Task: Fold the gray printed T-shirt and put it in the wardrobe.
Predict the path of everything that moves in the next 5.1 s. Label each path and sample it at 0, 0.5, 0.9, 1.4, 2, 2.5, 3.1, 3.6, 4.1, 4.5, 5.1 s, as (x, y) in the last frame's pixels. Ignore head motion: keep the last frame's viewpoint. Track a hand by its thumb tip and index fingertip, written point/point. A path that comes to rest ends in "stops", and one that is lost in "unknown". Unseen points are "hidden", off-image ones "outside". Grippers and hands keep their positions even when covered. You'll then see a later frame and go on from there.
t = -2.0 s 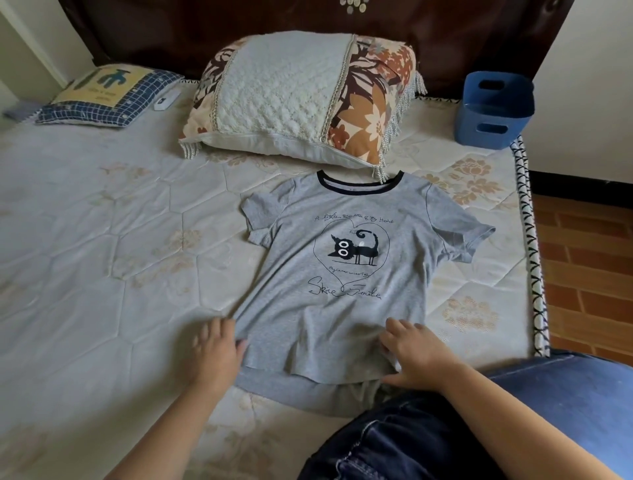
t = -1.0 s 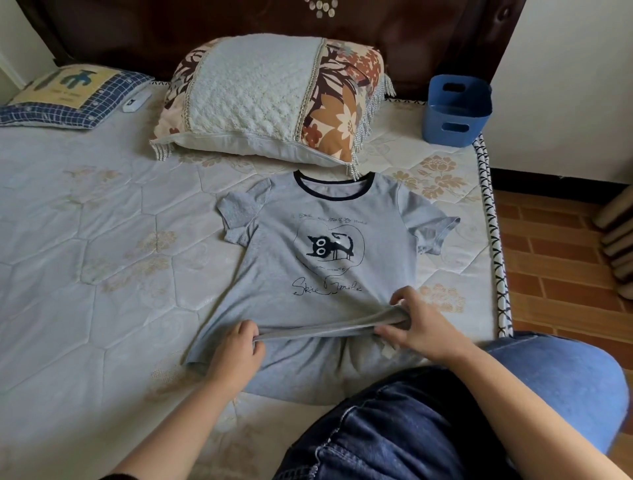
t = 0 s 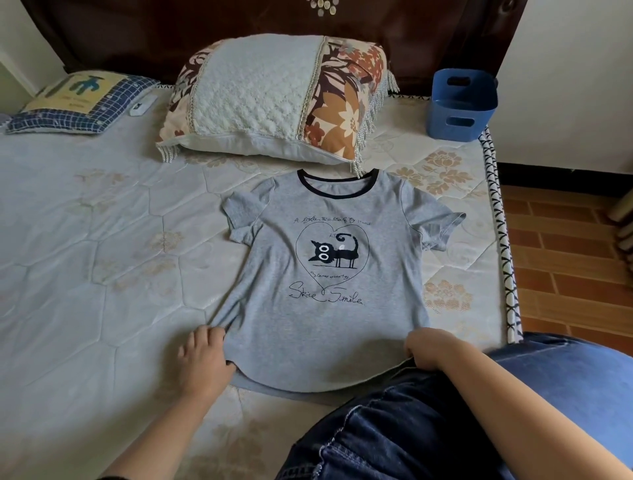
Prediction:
gray printed T-shirt: (328, 272) (329, 273) (328, 275) (332, 270) (332, 270) (332, 270) (325, 262) (326, 254) (339, 262) (337, 264) (339, 258)
left hand: (219, 386)/(219, 352) (179, 348)/(187, 343) (163, 401)/(191, 373) (304, 287)/(305, 266) (277, 261)/(277, 249) (278, 267)/(276, 248) (278, 268)/(274, 244) (277, 265)/(275, 242) (276, 266)/(273, 257) (275, 269)/(271, 267) (274, 267)/(271, 262)
right hand: (420, 352)/(413, 364) (423, 331)/(413, 337) (411, 359)/(419, 358) (372, 304)/(365, 292) (317, 264)/(321, 238) (281, 225)/(286, 210) (240, 201)/(238, 199) (284, 182)/(274, 178) (301, 219)/(311, 219) (317, 214)/(326, 214) (278, 254)/(269, 233)

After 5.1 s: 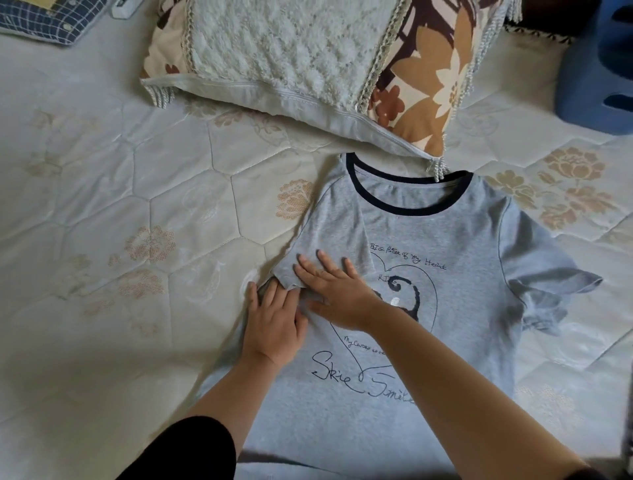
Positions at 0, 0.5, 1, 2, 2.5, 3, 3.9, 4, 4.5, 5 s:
gray printed T-shirt: (391, 312) (384, 324) (380, 313) (384, 311) (378, 309) (374, 315) (368, 324) stops
left hand: (297, 310)/(293, 292) (329, 334)/(333, 316) (481, 324)/(466, 288) (475, 323)/(461, 280) (474, 319)/(459, 281) (430, 241)/(424, 251) (412, 280)/(411, 250) (411, 279)/(412, 248) (412, 278)/(412, 247) (423, 281)/(418, 245)
right hand: (305, 296)/(294, 258) (455, 305)/(441, 294) (568, 313)/(575, 314) (562, 290)/(579, 305) (578, 281)/(575, 287) (437, 306)/(448, 276) (439, 268)/(438, 234) (440, 250)/(446, 218) (432, 232)/(453, 201) (466, 327)/(479, 284)

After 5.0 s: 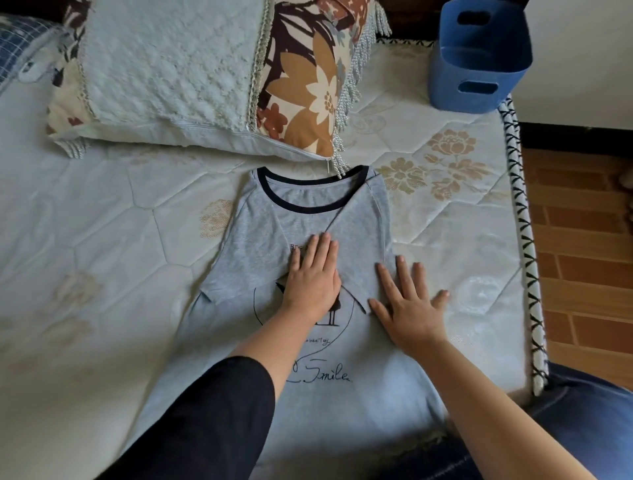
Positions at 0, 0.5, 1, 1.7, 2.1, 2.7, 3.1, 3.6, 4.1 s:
gray printed T-shirt: (309, 322) (309, 322) (304, 318) (329, 324) (335, 324) (337, 328) stops
left hand: (338, 267)/(333, 237) (275, 271)/(269, 243) (236, 279)/(222, 283) (316, 325)/(298, 296) (308, 337)/(307, 326) (296, 431)/(278, 431) (275, 408)/(273, 423) outside outside
right hand: (374, 298)/(385, 259) (359, 301)/(363, 265) (307, 278)/(304, 259) (324, 278)/(323, 277) (305, 309)/(301, 280) (313, 363)/(307, 377) (308, 419)/(305, 419) (335, 432)/(320, 451) outside/(305, 473)

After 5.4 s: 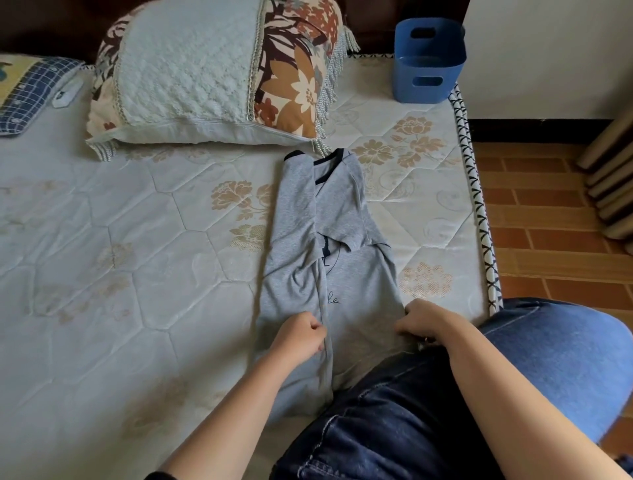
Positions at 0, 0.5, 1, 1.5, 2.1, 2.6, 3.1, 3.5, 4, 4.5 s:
gray printed T-shirt: (328, 282) (310, 272) (297, 282) (300, 276) (304, 266) (311, 256) (301, 239) (302, 243) (293, 265) (298, 275)
left hand: (318, 327)/(322, 339) (300, 303)/(334, 331) (270, 355)/(273, 357) (270, 354)/(240, 362) (279, 215)/(274, 203) (276, 210)/(272, 195) (276, 216)/(274, 202) (276, 216)/(273, 202) (278, 218)/(272, 203) (281, 284)/(268, 298)
right hand: (400, 331)/(406, 333) (310, 302)/(314, 302) (264, 385)/(251, 344) (315, 311)/(296, 308) (327, 219)/(325, 213) (315, 167)/(328, 165) (282, 154)/(285, 159) (280, 185)/(278, 183) (297, 246)/(292, 228) (314, 289)/(329, 276)

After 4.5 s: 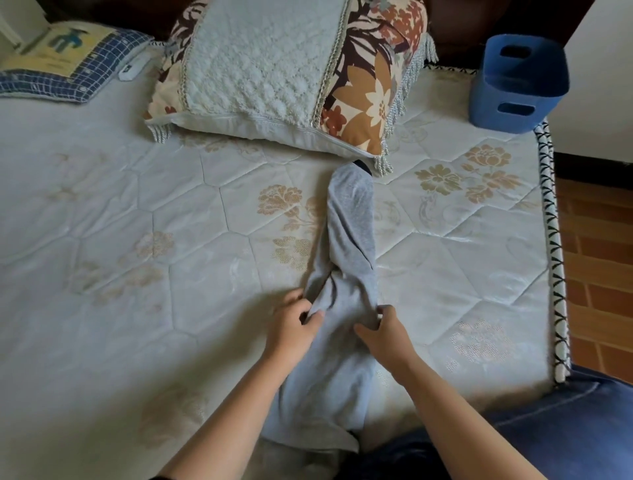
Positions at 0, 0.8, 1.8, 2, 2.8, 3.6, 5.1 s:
gray printed T-shirt: (339, 305) (331, 308) (334, 311) (337, 310) (438, 243) outside (437, 264)
left hand: (319, 311)/(305, 326) (294, 360)/(276, 375) (309, 423)/(304, 431) (321, 401)/(334, 411) (460, 245)/(471, 246) outside (410, 304)/(411, 288)
right hand: (355, 325)/(372, 311) (357, 365)/(360, 372) (351, 415)/(328, 401) (372, 404)/(343, 391) (509, 231)/(495, 229) outside (465, 315)/(472, 312)

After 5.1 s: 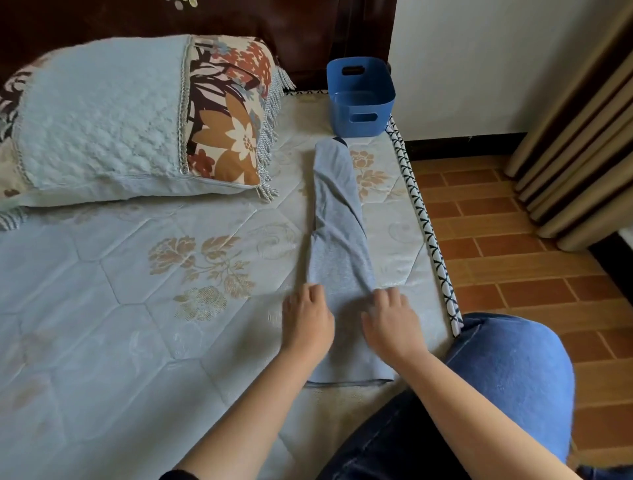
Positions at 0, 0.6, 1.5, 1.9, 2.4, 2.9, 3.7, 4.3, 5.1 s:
left hand: (320, 315)/(317, 300) (320, 269)/(317, 249) (320, 277)/(313, 248) (315, 275)/(312, 249) (313, 323)/(311, 288) (307, 351)/(308, 316) (313, 351)/(303, 359) (303, 363)/(305, 368) (310, 306)/(300, 304)
right hand: (367, 308)/(374, 302) (318, 243)/(330, 239) (311, 184)/(315, 166) (324, 258)/(325, 241) (332, 318)/(345, 289) (351, 354)/(356, 299) (366, 347)/(378, 341) (369, 342)/(374, 338) (360, 303)/(371, 308)

